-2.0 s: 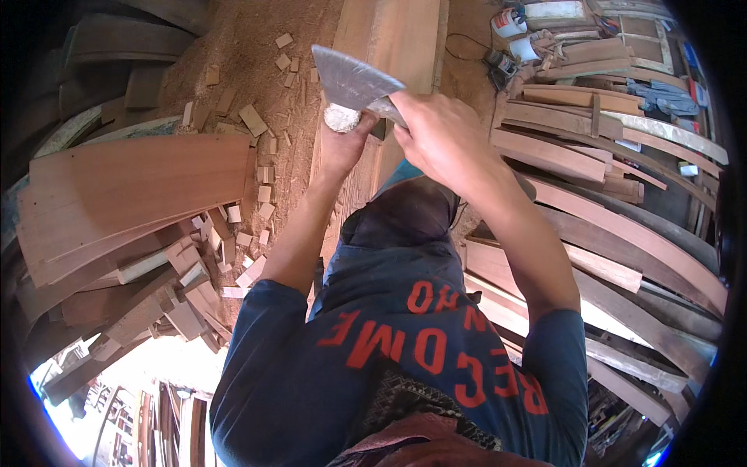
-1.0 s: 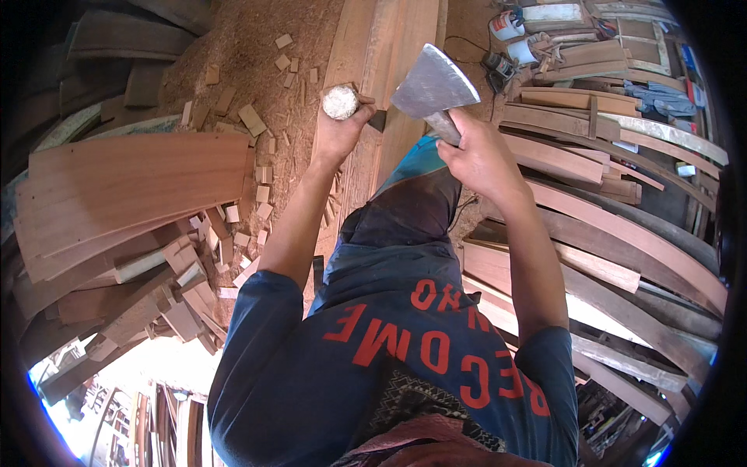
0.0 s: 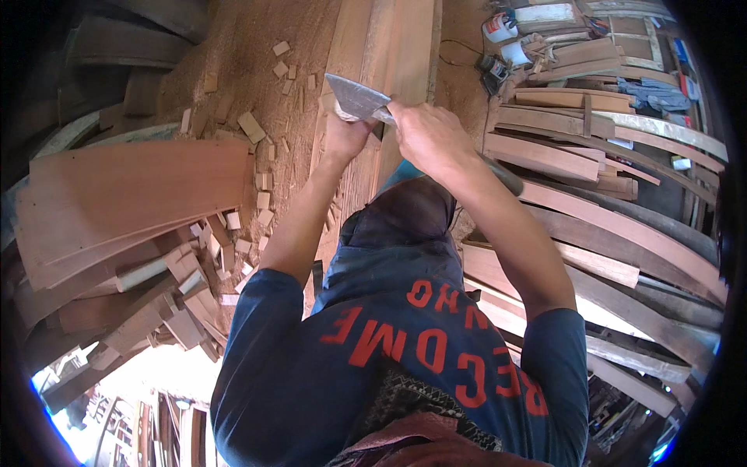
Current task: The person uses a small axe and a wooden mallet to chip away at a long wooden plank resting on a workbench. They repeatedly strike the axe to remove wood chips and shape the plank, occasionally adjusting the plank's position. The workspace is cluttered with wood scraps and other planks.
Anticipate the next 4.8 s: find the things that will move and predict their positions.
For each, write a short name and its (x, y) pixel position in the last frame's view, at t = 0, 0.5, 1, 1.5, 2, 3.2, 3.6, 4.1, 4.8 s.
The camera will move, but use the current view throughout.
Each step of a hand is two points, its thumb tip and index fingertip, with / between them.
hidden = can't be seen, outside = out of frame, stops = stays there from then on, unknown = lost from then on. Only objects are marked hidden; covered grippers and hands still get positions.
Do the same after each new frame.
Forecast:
small axe with dark handle: (362, 100) (496, 198) (449, 305) (372, 355) (360, 341) (343, 325) (308, 312) (303, 303) (286, 387)
chisel with battered wooden handle: (345, 112) (363, 154) (451, 199) (493, 229) (521, 242) (523, 269) (490, 385) (357, 410) (345, 387)
left hand: (379, 113)/(371, 100) (367, 173)/(366, 154) (444, 216)/(450, 192) (482, 235)/(484, 229) (515, 239)/(516, 237) (519, 262)/(520, 268) (476, 387)/(477, 385) (341, 408)/(345, 404) (341, 382)/(341, 384)
right hand: (406, 128)/(404, 118) (482, 231)/(487, 219) (426, 308)/(428, 308) (376, 338)/(364, 347) (364, 323)/(358, 333) (368, 311)/(347, 308) (330, 296)/(315, 289) (324, 293)/(314, 284) (303, 377)/(295, 371)

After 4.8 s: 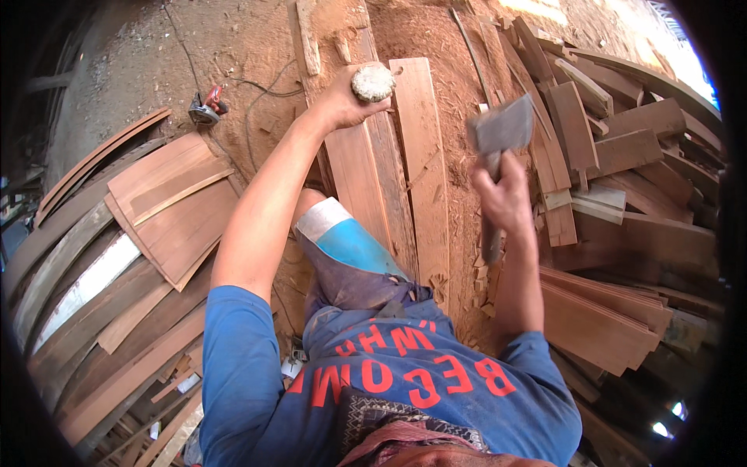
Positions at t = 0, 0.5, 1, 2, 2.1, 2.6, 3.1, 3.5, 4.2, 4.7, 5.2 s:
small axe with dark handle: (497, 135) (432, 90) (482, 148) (449, 149) (443, 152) (475, 167) (502, 168) (527, 168) (491, 173) (506, 175) (535, 176)
chisel with battered wooden handle: (372, 83) (354, 70) (387, 89) (398, 146) (396, 156) (393, 141) (412, 160) (413, 157) (401, 146) (418, 158) (422, 155)
left hand: (384, 99)/(381, 88) (373, 90)/(362, 72) (426, 120)/(406, 104) (415, 168)/(413, 145) (412, 173)/(415, 144) (418, 164)/(402, 149) (430, 180)/(418, 160) (426, 178)/(417, 158) (420, 168)/(409, 148) (428, 178)/(422, 159) (427, 176)/(426, 155)
right hand: (473, 168)/(481, 167) (427, 133)/(438, 120) (459, 184)/(471, 170) (445, 178)/(453, 184) (445, 187)/(453, 188) (460, 201)/(470, 190) (478, 201)/(488, 194) (490, 194)/(496, 198) (465, 195)/(473, 189) (473, 200)/(482, 206) (494, 188)/(502, 195)

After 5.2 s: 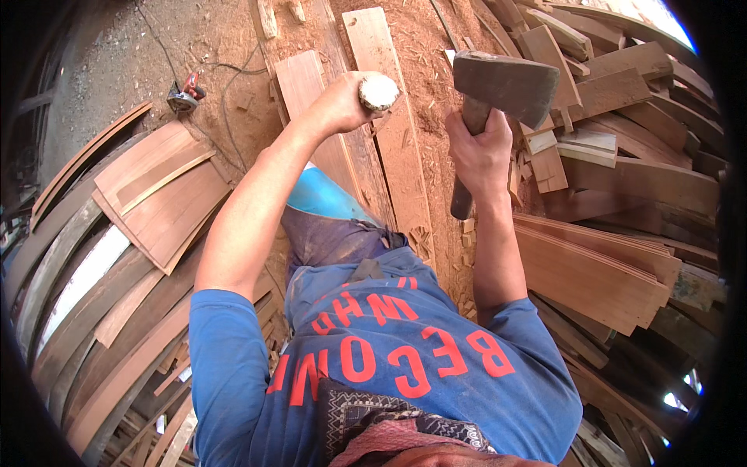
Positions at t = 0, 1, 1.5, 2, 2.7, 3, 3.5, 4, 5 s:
small axe with dark handle: (495, 91) (459, 97) (409, 147) (412, 140) (458, 104) (485, 65) (509, 38) (517, 42) (411, 48)
chisel with battered wooden handle: (377, 92) (365, 93) (259, 129) (301, 16) (343, 20) (343, 22) (345, 16) (343, 22) (284, 9)
left hand: (384, 113)/(382, 92) (378, 106)/(369, 91) (301, 140)/(289, 133) (339, 33)/(324, 24) (366, 37)/(350, 26) (365, 39)/(350, 27) (367, 34)/(351, 13) (360, 37)/(348, 22) (318, 8)/(304, 10)
right hand: (451, 108)/(462, 116) (434, 121)/(446, 126) (399, 189)/(407, 184) (399, 181)/(403, 172) (434, 133)/(441, 138) (449, 93)/(455, 93) (460, 61)/(470, 67) (469, 62)/(478, 69) (409, 85)/(414, 81)

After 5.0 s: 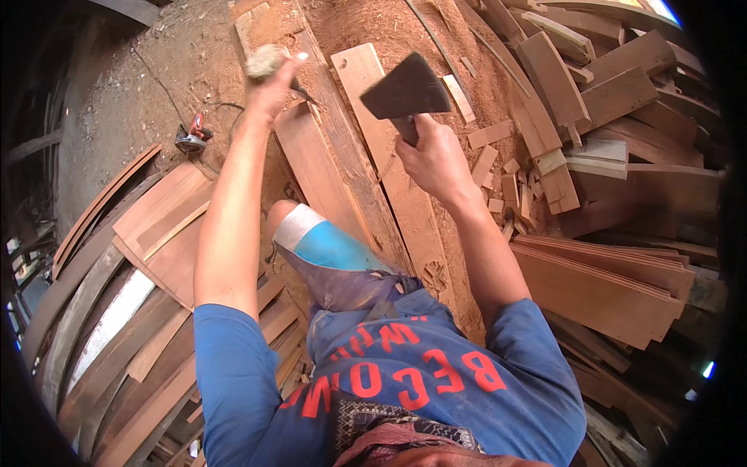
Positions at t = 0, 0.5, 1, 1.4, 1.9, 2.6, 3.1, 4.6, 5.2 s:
small axe with dark handle: (404, 96) (414, 83) (406, 170) (313, 295) (237, 321) (243, 320) (262, 307) (273, 322) (270, 317)
chisel with battered wooden handle: (268, 64) (329, 98) (244, 111) (270, 314) (220, 334) (235, 318) (254, 301) (263, 318) (262, 313)
long reddish wooden plank: (320, 175) (320, 175) (320, 175) (320, 175) (320, 175) (383, 269) (397, 308) (404, 316) (409, 301)
left hand: (303, 58)/(290, 60) (353, 116)/(344, 94) (293, 118)/(287, 112) (307, 320)/(288, 315) (242, 331)/(228, 315) (248, 323)/(241, 317) (266, 313)/(258, 304) (278, 329)/(268, 324) (276, 324)/(267, 315)
right hand: (406, 139)/(411, 131) (385, 119)/(394, 120) (403, 217)/(411, 212) (337, 330)/(322, 304) (434, 233)/(445, 214) (426, 316)/(453, 308) (392, 357)/(423, 339) (413, 367)/(430, 363) (423, 367)/(429, 361)

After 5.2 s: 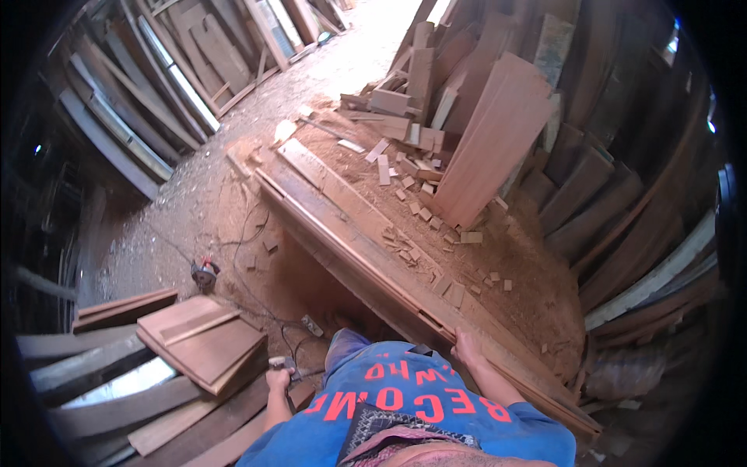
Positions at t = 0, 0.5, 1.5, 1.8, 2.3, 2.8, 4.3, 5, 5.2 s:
small axe with dark handle: (286, 367) (291, 379) (260, 363) (245, 338) (300, 302) (300, 193) (323, 155) (252, 112) (242, 136)
chisel with battered wooden handle: (277, 363) (282, 376) (249, 362) (232, 345) (246, 306) (199, 324) (222, 195) (232, 181) (235, 179)
long reddish wooden plank: (409, 304) (401, 314) (406, 305) (395, 295) (310, 222) stops
left hand: (292, 371)/(283, 368) (298, 383)/(288, 383) (263, 369)/(255, 368) (251, 347)/(241, 344) (264, 301)/(258, 297) (210, 309)/(209, 314) (231, 183)/(231, 186) (241, 170)/(240, 174) (244, 170)/(241, 172)
right hand: (458, 347)/(458, 337) (449, 357)/(442, 335) (445, 363)/(445, 330) (418, 336)/(422, 300) (309, 322)/(312, 318) (278, 202)/(286, 204) (312, 177)/(321, 177) (252, 131)/(254, 127) (243, 149)/(248, 145)

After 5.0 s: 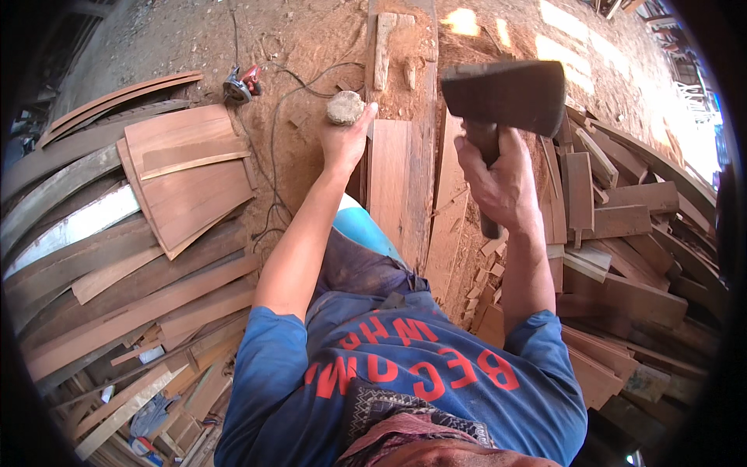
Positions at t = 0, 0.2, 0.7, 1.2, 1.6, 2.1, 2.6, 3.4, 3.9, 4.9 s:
small axe with dark handle: (496, 103) (432, 101) (426, 108) (367, 138) (397, 123) (371, 150) (385, 151) (377, 174) (487, 180) (485, 173)
chisel with battered wooden handle: (344, 109) (351, 109) (342, 130) (340, 134) (346, 128) (350, 156) (342, 168) (325, 168) (350, 206) (349, 184)
left hand: (374, 106)/(366, 108) (377, 110)/(370, 107) (370, 128)/(367, 132) (368, 137)/(367, 135) (368, 135)/(363, 138) (371, 157)/(366, 153) (364, 169)/(361, 168) (353, 171)/(352, 168) (375, 197)/(363, 189) (381, 182)/(366, 175)
right hand: (457, 139)/(469, 128) (411, 130)/(424, 127) (432, 154)/(438, 137) (400, 170)/(403, 155) (415, 169)/(423, 154) (392, 177)/(392, 161) (409, 190)/(414, 177) (402, 210)/(409, 199) (475, 211)/(486, 203) (466, 199)/(480, 200)

